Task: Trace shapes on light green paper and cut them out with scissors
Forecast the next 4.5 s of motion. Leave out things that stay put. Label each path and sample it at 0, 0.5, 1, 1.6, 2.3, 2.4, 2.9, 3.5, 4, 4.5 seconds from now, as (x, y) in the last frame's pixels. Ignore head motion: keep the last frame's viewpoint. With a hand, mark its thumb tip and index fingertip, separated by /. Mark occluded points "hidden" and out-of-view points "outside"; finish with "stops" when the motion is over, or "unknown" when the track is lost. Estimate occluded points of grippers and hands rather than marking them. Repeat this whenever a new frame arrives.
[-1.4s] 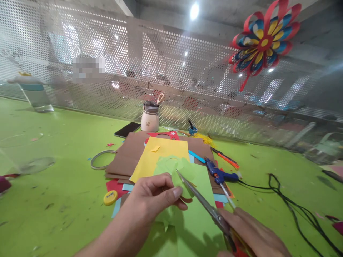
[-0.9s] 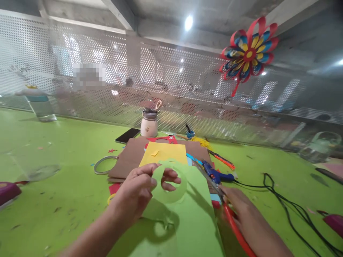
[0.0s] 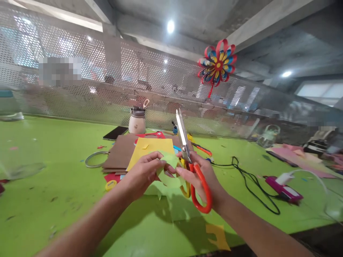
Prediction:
scissors with red and yellow handles: (189, 163) (191, 160) (180, 171) (180, 173) (180, 173) (180, 173) (178, 174) (194, 167) (192, 172) (187, 173)
light green paper ring cutout: (170, 171) (167, 164) (169, 166) (168, 169) (160, 160) (159, 160) (161, 159) (158, 162) (146, 145) (145, 164)
notched yellow paper scrap: (218, 237) (218, 237) (218, 237) (227, 247) (188, 156) stops
light green paper offcut: (172, 161) (172, 161) (172, 161) (172, 161) (172, 161) (172, 161) (172, 161) (172, 148) (166, 159) (165, 168)
left hand: (169, 163)/(165, 164) (164, 157)/(160, 160) (167, 162)/(164, 161) (165, 164)/(163, 163) (157, 156)/(155, 154) (157, 156)/(155, 153) (156, 150)/(152, 154) (153, 150)/(154, 151) (144, 146)/(143, 145) (145, 151)/(144, 151)
right hand: (176, 169)/(178, 158) (184, 160)/(183, 156) (180, 175)/(178, 168) (234, 253)/(218, 243) (185, 159)/(184, 154) (185, 168)/(183, 163) (180, 177)/(178, 170) (192, 174)/(186, 167) (186, 174)/(183, 176) (188, 181)/(185, 170)

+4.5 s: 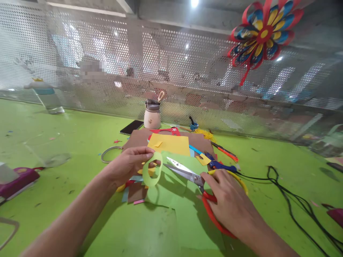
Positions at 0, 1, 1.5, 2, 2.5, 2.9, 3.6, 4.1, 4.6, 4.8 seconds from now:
scissors with red and yellow handles: (203, 183) (223, 175) (213, 176) (223, 170) (224, 164) (221, 170) (225, 169) (227, 168) (229, 174) (215, 172)
light green paper ring cutout: (152, 170) (155, 166) (188, 199) (192, 190) (198, 179) (191, 176) (193, 172) (192, 172) (181, 162) (165, 142)
left hand: (153, 155)/(152, 154) (156, 154)/(156, 153) (193, 179)/(195, 179) (188, 162)/(195, 170) (190, 181)/(184, 186) (184, 175)/(181, 175) (186, 178)/(181, 180) (183, 176)/(180, 181) (171, 164)/(169, 168) (153, 153)/(152, 156)
right hand: (204, 194)/(200, 180) (213, 176)/(213, 164) (200, 181)/(201, 171) (205, 176)/(207, 162) (207, 168)/(210, 155) (206, 174)/(209, 161) (208, 172)/(212, 160) (210, 172)/(213, 160) (221, 174)/(213, 167) (211, 176)/(205, 177)

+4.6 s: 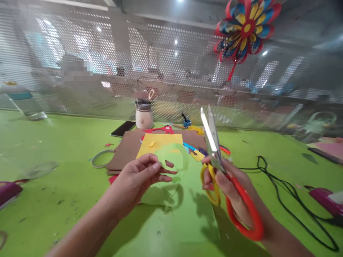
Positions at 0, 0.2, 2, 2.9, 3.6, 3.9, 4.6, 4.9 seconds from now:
scissors with red and yellow handles: (220, 168) (208, 167) (192, 203) (190, 205) (190, 203) (190, 202) (190, 203) (190, 205)
light green paper ring cutout: (173, 161) (154, 143) (159, 160) (171, 165) (175, 167) (179, 166) (177, 168) (169, 169)
left hand: (163, 164)/(162, 168) (143, 155)/(142, 158) (154, 161)/(149, 169) (164, 166)/(159, 173) (165, 167)/(162, 172) (165, 166)/(163, 174) (164, 168)/(161, 175) (161, 168)/(158, 175)
right hand: (212, 170)/(204, 163) (203, 172)/(198, 173) (186, 220)/(179, 203) (184, 223)/(177, 205) (184, 217)/(178, 200) (184, 215)/(178, 199) (186, 220)/(177, 195) (184, 222)/(180, 206)

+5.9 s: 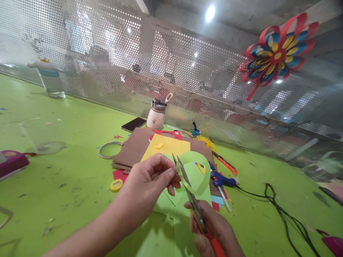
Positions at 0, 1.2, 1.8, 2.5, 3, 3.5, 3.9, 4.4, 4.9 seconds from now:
light green paper ring cutout: (193, 172) (191, 172) (192, 172) (192, 172) (187, 171) (188, 173) (183, 170) stops
right hand: (197, 233)/(185, 208) (192, 229)/(183, 213) (195, 230)/(183, 214) (193, 232)/(185, 216) (193, 228)/(184, 217) (192, 228)/(187, 217) (193, 229)/(187, 218) stops

